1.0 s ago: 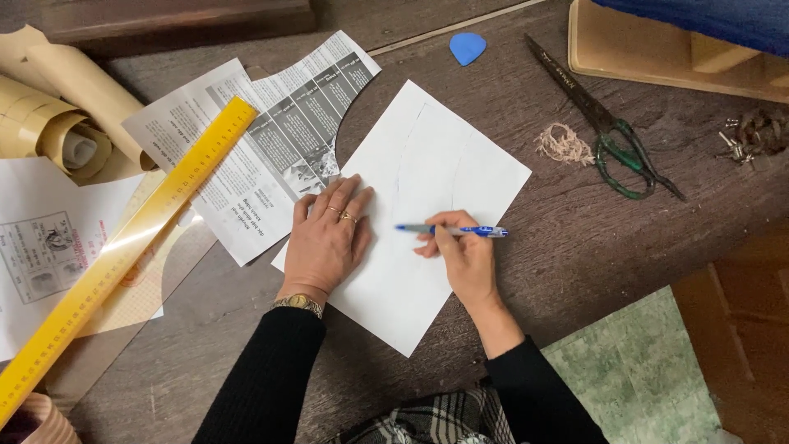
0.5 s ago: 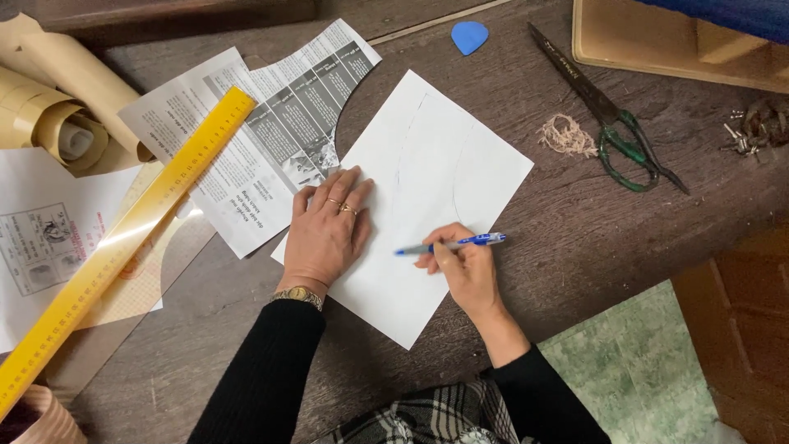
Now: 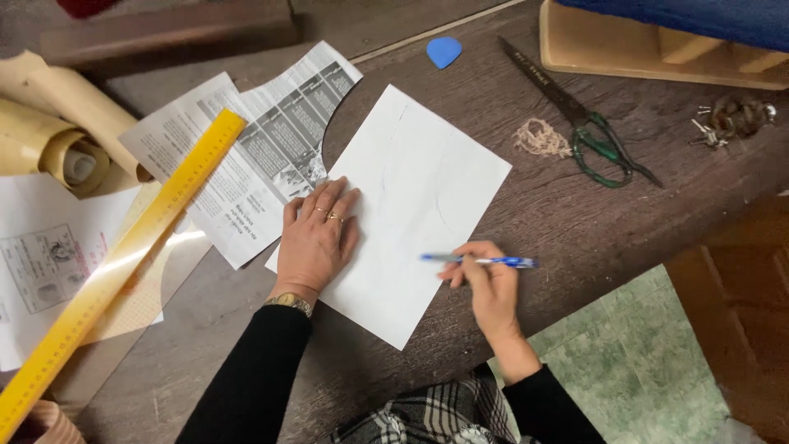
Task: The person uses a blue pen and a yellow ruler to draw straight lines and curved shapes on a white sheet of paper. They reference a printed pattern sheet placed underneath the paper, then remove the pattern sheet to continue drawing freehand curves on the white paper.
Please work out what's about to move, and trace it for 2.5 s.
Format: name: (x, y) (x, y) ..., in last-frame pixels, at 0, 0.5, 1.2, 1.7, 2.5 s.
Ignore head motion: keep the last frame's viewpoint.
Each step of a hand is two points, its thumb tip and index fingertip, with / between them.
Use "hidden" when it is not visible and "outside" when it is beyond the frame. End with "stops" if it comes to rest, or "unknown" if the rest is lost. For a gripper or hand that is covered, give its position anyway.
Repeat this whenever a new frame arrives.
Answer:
blue pen: (477, 260) (505, 247) (533, 243) (536, 238) (488, 218)
white sheet of paper: (392, 216) (404, 225) (432, 225) (418, 198) (419, 196)
left hand: (352, 222)/(357, 193) (328, 272)/(300, 240) (379, 288)/(369, 259) (384, 280)/(382, 238) (383, 266)/(384, 237)
right hand: (466, 258)/(454, 256) (497, 245)/(486, 237) (519, 240)/(513, 232) (534, 232)/(520, 223) (476, 217)/(468, 211)

